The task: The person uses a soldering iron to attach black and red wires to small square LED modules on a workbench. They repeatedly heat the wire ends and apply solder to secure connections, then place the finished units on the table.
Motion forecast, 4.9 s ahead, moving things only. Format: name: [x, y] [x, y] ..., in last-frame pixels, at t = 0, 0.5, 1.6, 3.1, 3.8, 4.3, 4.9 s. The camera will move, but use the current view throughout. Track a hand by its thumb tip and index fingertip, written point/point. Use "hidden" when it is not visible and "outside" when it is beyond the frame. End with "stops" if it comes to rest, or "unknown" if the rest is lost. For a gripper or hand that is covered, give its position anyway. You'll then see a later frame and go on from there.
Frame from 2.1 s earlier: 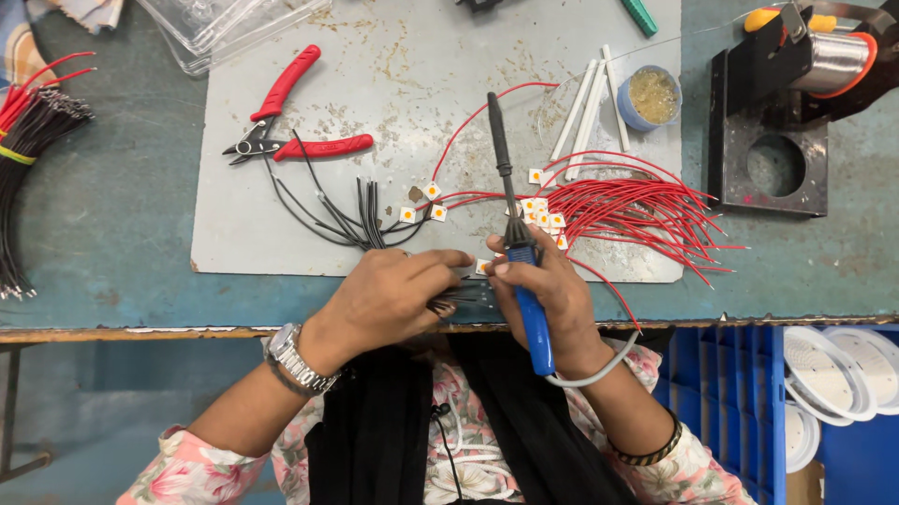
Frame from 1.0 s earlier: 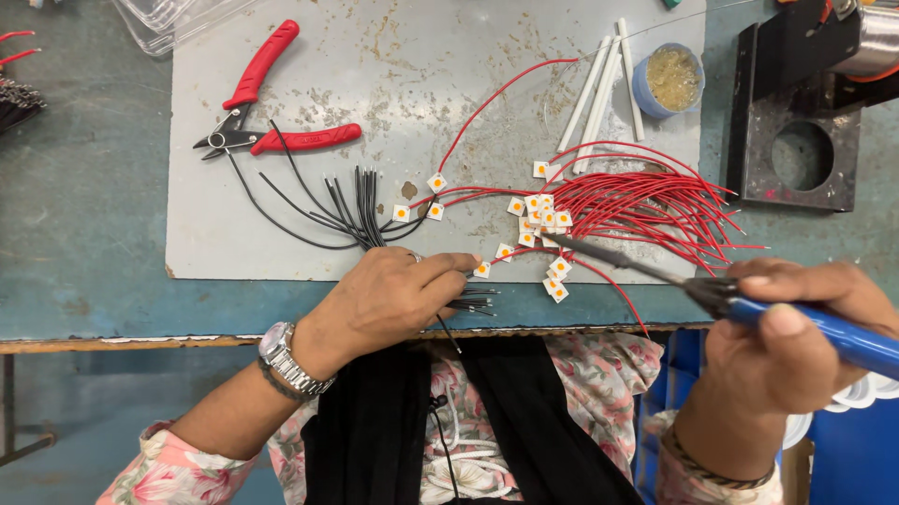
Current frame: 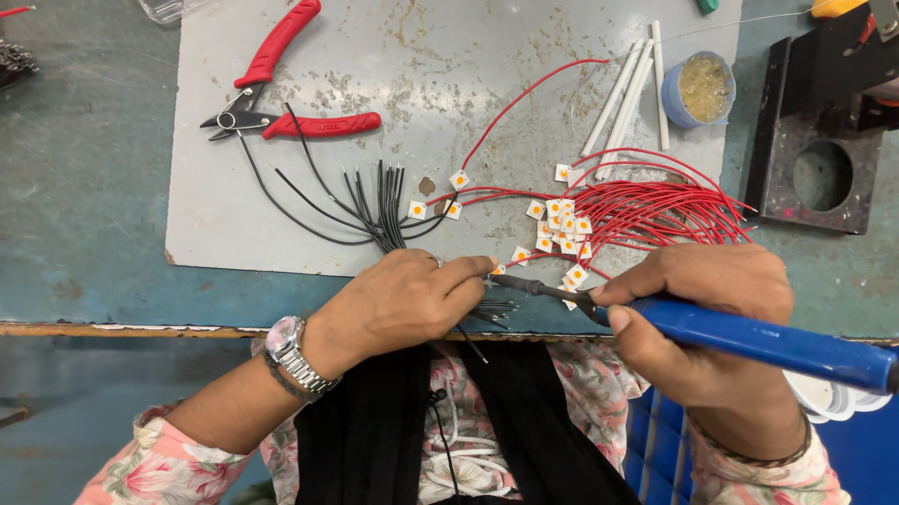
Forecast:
blue soldering iron: [660, 317] [690, 313] [772, 315] [680, 297] [696, 301] [837, 245] [581, 236]
bunch of black wires: [392, 243] [395, 242] [376, 233] [411, 244] [411, 244] [378, 235] [359, 221]
square LED module with red lead: [497, 269] [498, 270] [486, 269] [507, 269] [506, 269] [487, 244] [478, 186]
left hand: [456, 296]/[460, 289] [457, 295]/[464, 285] [443, 305]/[449, 284] [478, 303]/[475, 290] [479, 302]/[478, 287] [467, 278]/[462, 260] [459, 239]/[457, 215]
right hand: [613, 312]/[614, 290] [663, 307]/[668, 285] [759, 303]/[742, 286] [658, 298]/[656, 286] [683, 295]/[746, 273] [864, 309]/[870, 245] [558, 264]/[564, 252]

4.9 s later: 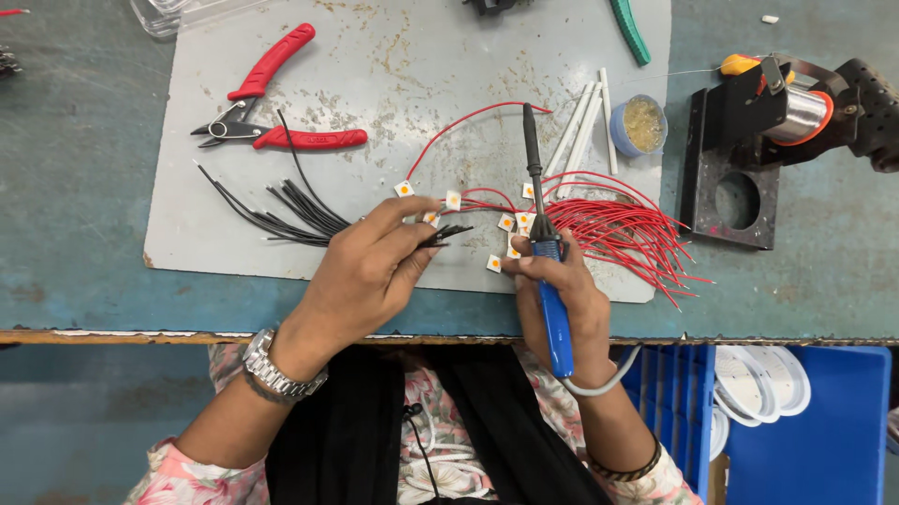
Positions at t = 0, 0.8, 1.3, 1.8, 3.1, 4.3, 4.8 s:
blue soldering iron: [545, 250] [558, 261] [630, 276] [708, 324] [638, 331] [639, 318] [659, 312]
bunch of black wires: [337, 233] [365, 244] [363, 251] [371, 254] [388, 253] stops
square LED module with red lead: [454, 201] [432, 216] stops
square LED module with red lead: [494, 262] [494, 262] [477, 279] stops
left hand: [433, 252]/[433, 229] [432, 306]/[434, 286] [433, 319]/[435, 296] [442, 316]/[439, 299] [456, 301]/[451, 294] stops
right hand: [525, 277]/[531, 264] [524, 285]/[544, 270] [600, 301]/[626, 280] [758, 348]/[779, 311] [600, 313]/[609, 302] [597, 304]/[603, 293] [629, 294]/[636, 293]

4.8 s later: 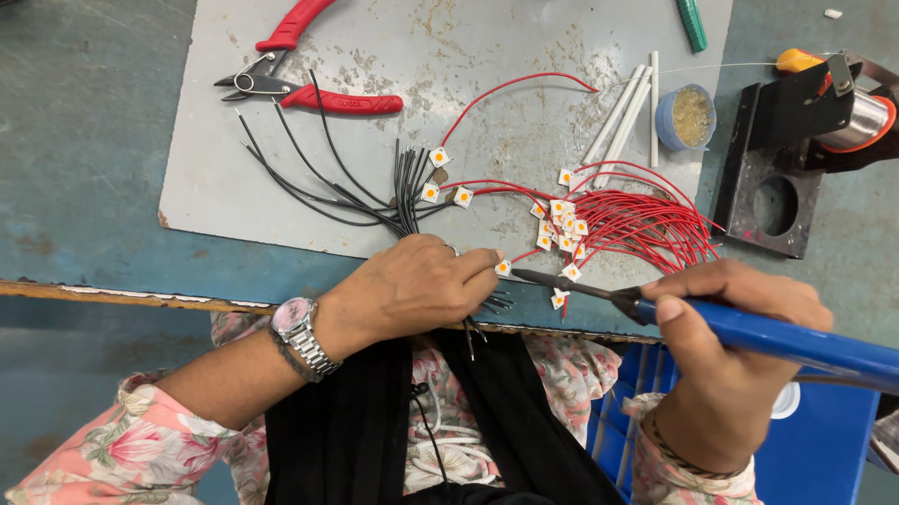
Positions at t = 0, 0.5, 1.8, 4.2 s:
blue soldering iron: [685, 314] [666, 312] [679, 306] [641, 112]
bunch of black wires: [407, 230] [408, 229] [409, 230] [347, 182]
square LED module with red lead: [503, 267] [502, 266] [503, 265] [486, 222]
left hand: [474, 287]/[468, 278] [472, 286]/[467, 278] [473, 287]/[467, 278] [453, 223]/[455, 202]
right hand: [657, 294]/[662, 293] [627, 296]/[633, 291] [635, 290]/[645, 294] [609, 108]/[616, 105]

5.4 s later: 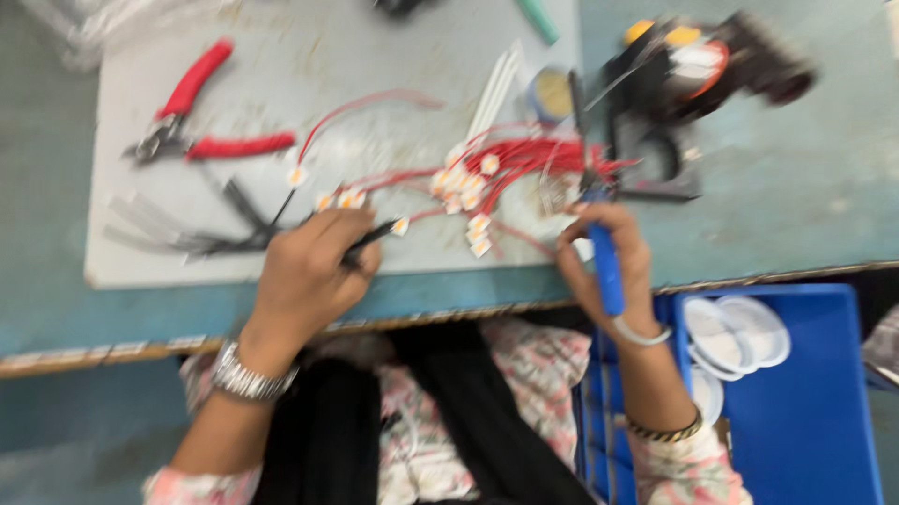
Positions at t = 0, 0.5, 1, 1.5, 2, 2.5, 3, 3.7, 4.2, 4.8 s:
blue soldering iron: [596, 210] [602, 214] [701, 296] [691, 277] [689, 271] [706, 262] [698, 256] [702, 254] [724, 260] [560, 216]
bunch of black wires: [264, 241] [237, 234] [256, 258] [264, 259] [271, 258] [277, 258] [278, 260] [278, 259] [275, 256] [293, 257]
left hand: [369, 239]/[370, 222] [319, 223]/[320, 209] [360, 272]/[345, 259] [374, 284]/[370, 272] [381, 286]/[377, 275] [385, 289]/[377, 281] [386, 287]/[381, 281] [387, 288]/[380, 280] [392, 287]/[385, 281] [398, 286]/[391, 274]
right hand: [560, 241]/[582, 211] [571, 238]/[592, 216] [725, 288]/[716, 283] [706, 261]/[696, 265] [703, 253]/[697, 256] [716, 246]/[716, 246] [705, 238]/[704, 240] [711, 238]/[707, 239] [748, 246]/[737, 249] [533, 239]/[542, 224]

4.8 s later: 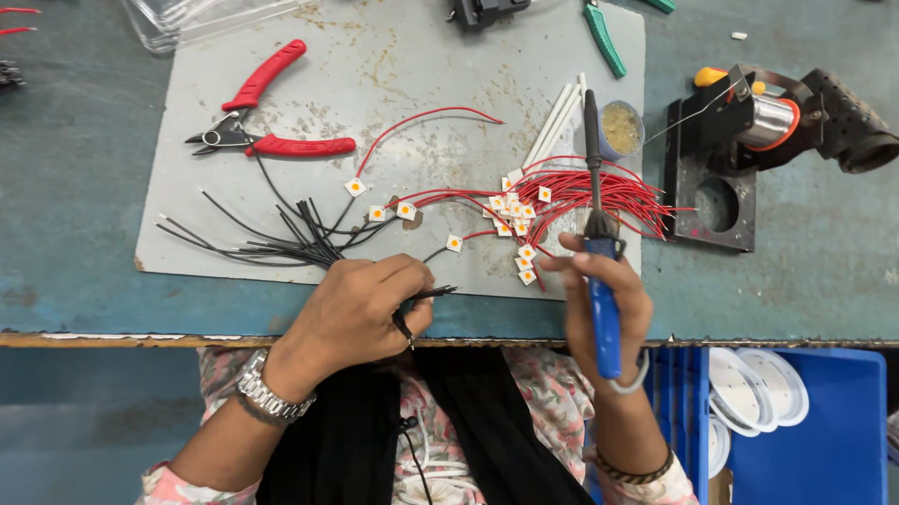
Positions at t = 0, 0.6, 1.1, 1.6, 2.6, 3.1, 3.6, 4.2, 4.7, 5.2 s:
blue soldering iron: [600, 250] [551, 235] [517, 229] [489, 249] [492, 248] [499, 251] [639, 283] [606, 326] [596, 313] [606, 312]
square LED module with red lead: hidden hidden [481, 261] [458, 276] [451, 274] [449, 277] [450, 276] stops
left hand: [426, 299]/[422, 286] [428, 299]/[426, 287] [431, 297]/[426, 289] [430, 301]/[431, 284] [428, 302]/[427, 287] [429, 296]/[433, 276] [431, 298]/[440, 272] [435, 292]/[438, 274] stops
right hand: [568, 269]/[581, 255] [513, 272]/[535, 242] [481, 262]/[503, 235] [472, 285]/[482, 258] [470, 282]/[479, 254] [465, 281]/[488, 255] [631, 318]/[659, 276] [594, 319]/[602, 305] [574, 306]/[578, 286] [580, 305]/[584, 288]

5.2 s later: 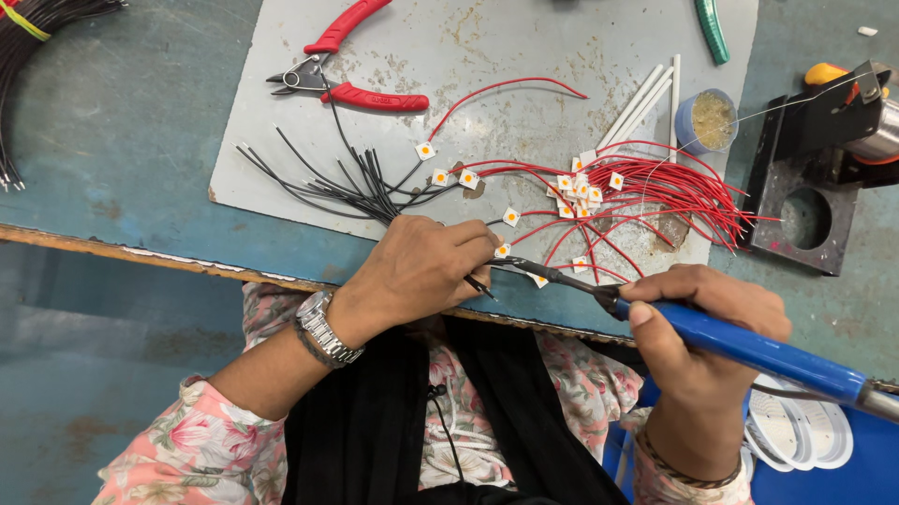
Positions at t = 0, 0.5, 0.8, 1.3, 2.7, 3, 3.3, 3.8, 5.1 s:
blue soldering iron: [657, 314] [647, 308] [646, 308] [650, 308] [679, 283] [588, 260] [577, 254] [565, 259] [681, 311]
bunch of black wires: [389, 213] [390, 213] [390, 214] [390, 214] [382, 212] [379, 216] [367, 213] [391, 217] [409, 225]
square LED module with red lead: [539, 279] [539, 279] [539, 279] [539, 279] [539, 279] [539, 279] [536, 267] [537, 265] [524, 266]
left hand: [483, 270]/[481, 255] [484, 269]/[477, 258] [488, 276]/[476, 261] [489, 276]/[477, 261] [482, 260]/[482, 246] [469, 255]/[482, 219] [469, 235]/[478, 220] [478, 272]/[492, 247] [467, 285]/[491, 267]
right hand: [630, 302]/[637, 286] [619, 301]/[625, 281] [619, 298]/[625, 280] [622, 298]/[627, 281] [680, 290]/[680, 266] [541, 303]/[568, 270] [532, 286]/[563, 263] [521, 290]/[553, 271] [658, 336]/[704, 309]

